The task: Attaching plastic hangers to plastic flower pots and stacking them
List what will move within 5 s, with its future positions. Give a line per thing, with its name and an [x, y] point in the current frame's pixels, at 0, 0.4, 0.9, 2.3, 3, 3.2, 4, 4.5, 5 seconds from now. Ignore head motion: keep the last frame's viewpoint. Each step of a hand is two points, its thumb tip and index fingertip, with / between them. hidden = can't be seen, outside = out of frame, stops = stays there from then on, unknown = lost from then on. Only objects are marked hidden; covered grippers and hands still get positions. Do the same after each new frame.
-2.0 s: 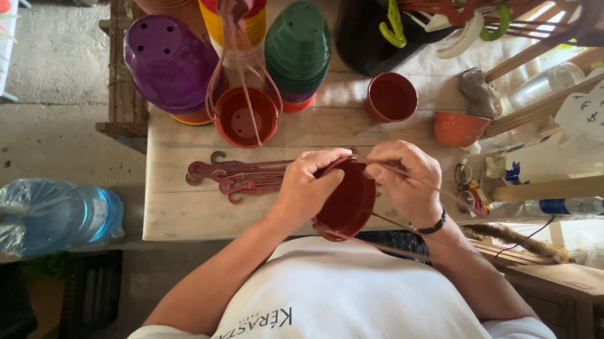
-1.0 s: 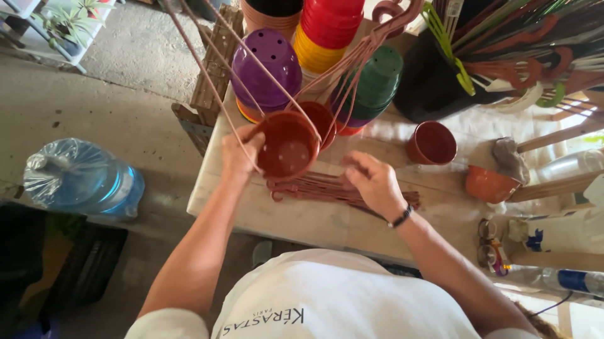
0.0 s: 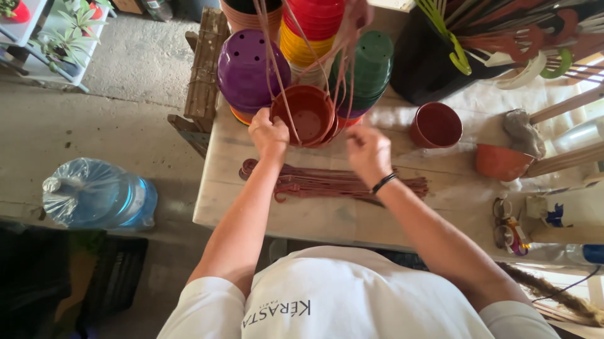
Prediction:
terracotta plastic pot with hanger: [303, 116] [311, 117] [317, 120] stops
dark red plastic pot: [436, 126] [436, 126] [436, 126] [436, 126] [436, 126] [436, 126] [436, 126] [437, 131] [429, 148]
reddish three-strand plastic hanger: hidden hidden hidden hidden hidden [347, 176] [412, 174] [399, 144] [405, 178]
bundle of reddish plastic hangers: [326, 183] [326, 183] [326, 183] [340, 178] [335, 181] [339, 177] [347, 187] stops
left hand: [275, 118]/[275, 117] [285, 117]/[283, 114] [294, 118]/[292, 114] [249, 165]/[251, 157] [281, 174]/[278, 170] [313, 178]/[307, 182] [371, 193]/[374, 189] [370, 220]/[378, 217] [386, 207]/[391, 205]
right hand: [351, 142]/[346, 135] [349, 150]/[342, 127] [356, 151]/[354, 133] [373, 203]/[368, 197] [372, 207]/[366, 192] [373, 196]/[381, 172] [453, 175]/[456, 167] [437, 162]/[437, 151] [446, 195]/[446, 183]

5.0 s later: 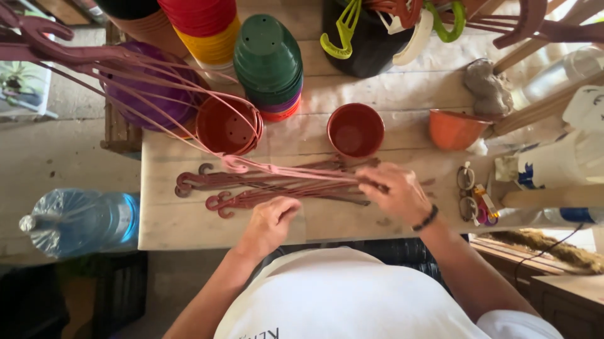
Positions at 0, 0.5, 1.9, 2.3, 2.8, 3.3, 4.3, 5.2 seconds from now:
dark red plastic pot: [356, 131] [356, 131] [355, 125] [374, 161] [308, 219] [282, 220] [249, 246] [253, 230]
reddish three-strand plastic hanger: [316, 174] [435, 186] [530, 245] [531, 225] [486, 249] [457, 269] outside outside
left hand: [298, 210]/[302, 207] [309, 226]/[314, 199] [340, 116]/[324, 114] [342, 142]/[361, 125] [316, 204]/[336, 175] [283, 203]/[294, 185] [279, 233]/[279, 232] [280, 224]/[280, 222]
right hand: [362, 186]/[361, 173] [370, 205]/[368, 193] [412, 205]/[415, 201] [404, 192]/[405, 186] [347, 206]/[349, 202] [335, 224]/[338, 216] [328, 273]/[321, 264] [315, 247]/[300, 244]

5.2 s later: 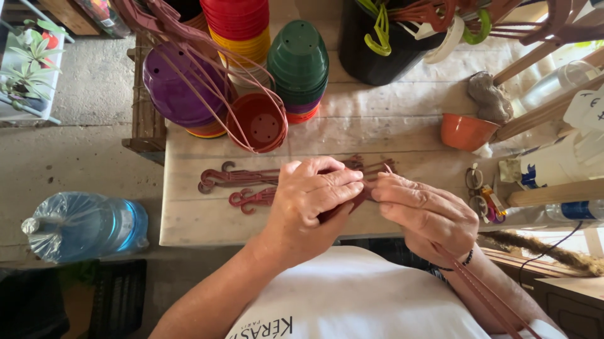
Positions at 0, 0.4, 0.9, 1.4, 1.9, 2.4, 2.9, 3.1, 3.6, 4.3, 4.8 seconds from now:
dark red plastic pot: [340, 196] [348, 210] [339, 196] [335, 194] [327, 185] [319, 193] [319, 193] [319, 193] [314, 176] [317, 199] [316, 192]
reddish three-strand plastic hanger: [479, 292] [486, 266] [483, 102] [507, 87] [416, 99] [383, 102] [384, 98] [374, 94] [432, 172] [437, 199] [445, 265]
left hand: [359, 193]/[363, 189] [347, 190]/[360, 160] [332, 164]/[340, 155] [328, 171]/[332, 158] [317, 170]/[316, 156] [347, 173]/[349, 167] [336, 166]/[338, 171] [328, 168]/[331, 171] [335, 200]/[339, 195] [283, 176]/[293, 174] [322, 176]/[336, 161]
right hand: [399, 209]/[383, 207] [389, 188]/[384, 186] [380, 167]/[384, 154] [389, 192]/[384, 181] [351, 190]/[348, 180] [334, 193]/[339, 194] [340, 196]/[341, 187] [355, 188]/[358, 183] [347, 170]/[347, 166] [335, 175]/[333, 173] [342, 165]/[337, 166]

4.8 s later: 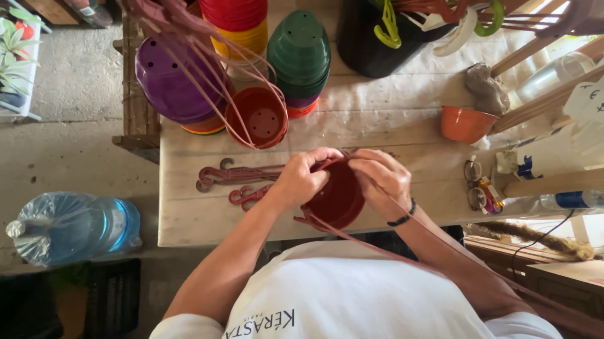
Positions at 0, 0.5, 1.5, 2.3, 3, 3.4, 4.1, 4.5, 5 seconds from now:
dark red plastic pot: [334, 194] [343, 193] [342, 180] [330, 185] [335, 190] [336, 183] [343, 181] [333, 183] [341, 193]
reddish three-strand plastic hanger: [462, 264] [461, 285] [455, 285] [441, 287] [437, 287] [474, 236] [475, 108] [451, 86] [501, 163]
left hand: [330, 175]/[345, 159] [344, 174]/[353, 155] [342, 166]/[346, 149] [335, 168]/[344, 155] [332, 172]/[345, 155] [319, 165]/[335, 142] [324, 170]/[330, 145] [312, 171]/[316, 146] [327, 176]/[326, 151]
right hand: [353, 163]/[348, 164] [362, 165]/[359, 163] [379, 167]/[369, 168] [376, 170]/[358, 169] [370, 172]/[358, 170] [359, 157]/[358, 147] [331, 225]/[323, 206] [364, 204]/[367, 207] [371, 175]/[370, 171]

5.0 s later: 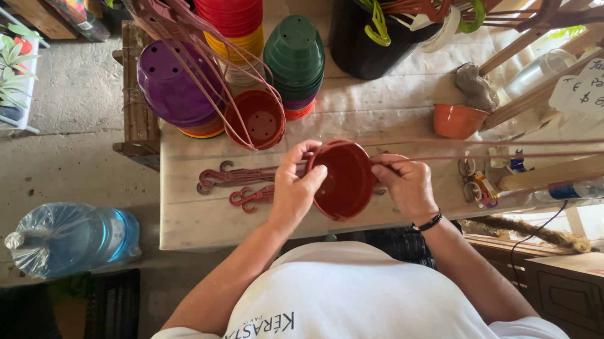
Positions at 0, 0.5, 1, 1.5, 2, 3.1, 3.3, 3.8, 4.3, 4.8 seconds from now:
dark red plastic pot: [340, 180] [348, 210] [348, 203] [344, 202] [347, 201] [347, 205] [348, 208] [345, 209] stops
reddish three-strand plastic hanger: [491, 151] [462, 230] [494, 210] [473, 263] [475, 272] [473, 279] [475, 283] [475, 282] [473, 281] [472, 278]
left hand: [325, 169]/[324, 145] [352, 181]/[355, 173] [343, 184]/[353, 160] [344, 180]/[350, 162] [349, 181]/[355, 165] [347, 186]/[356, 166] [346, 189]/[355, 169] [347, 192]/[356, 173] stops
right hand: [368, 169]/[367, 165] [360, 170]/[363, 166] [366, 169]/[369, 164] [380, 168]/[383, 163] [366, 176]/[374, 173] [362, 181]/[371, 181] [365, 180]/[371, 182] [363, 178]/[370, 181] [357, 180]/[365, 180] [356, 181]/[364, 183]

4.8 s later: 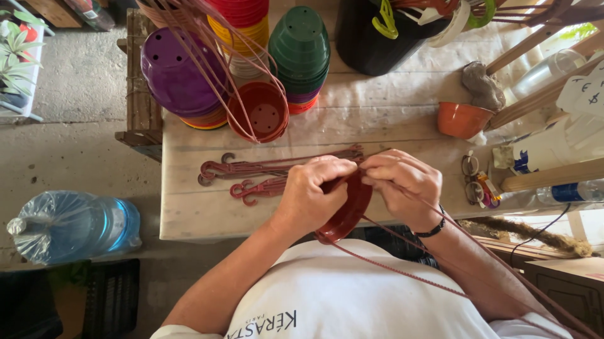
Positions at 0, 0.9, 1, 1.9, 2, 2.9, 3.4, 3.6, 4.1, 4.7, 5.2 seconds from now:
dark red plastic pot: [345, 205] [312, 184] [307, 184] [269, 192] [262, 191] [166, 187] [191, 186] [199, 178] [202, 163] [210, 160] [210, 160]
reddish three-strand plastic hanger: [472, 273] [409, 61] [373, 61] [104, 147] [90, 146] [69, 185] [101, 148] [110, 134] [131, 92] [117, 97] [117, 97]
bundle of reddish plastic hangers: [274, 175] [274, 175] [274, 175] [274, 175] [274, 175] [301, 172] [343, 176] [358, 174] stops
left hand: [347, 186]/[358, 168] [293, 168]/[292, 148] [289, 169]/[288, 150] [165, 194]/[184, 158] [175, 205]/[171, 157] [128, 197]/[140, 196] [147, 181]/[157, 180] [158, 167]/[169, 169] [177, 152]/[172, 144] [192, 158]/[165, 138] [147, 163]/[110, 139]
right hand: [358, 173]/[366, 176] [349, 181]/[341, 166] [341, 186]/[330, 168] [291, 192]/[290, 182] [281, 189]/[278, 179] [294, 193]/[290, 150] [348, 179]/[338, 171] [367, 178]/[357, 169] [368, 185]/[353, 167] [358, 202]/[347, 173] [417, 153]/[415, 135]

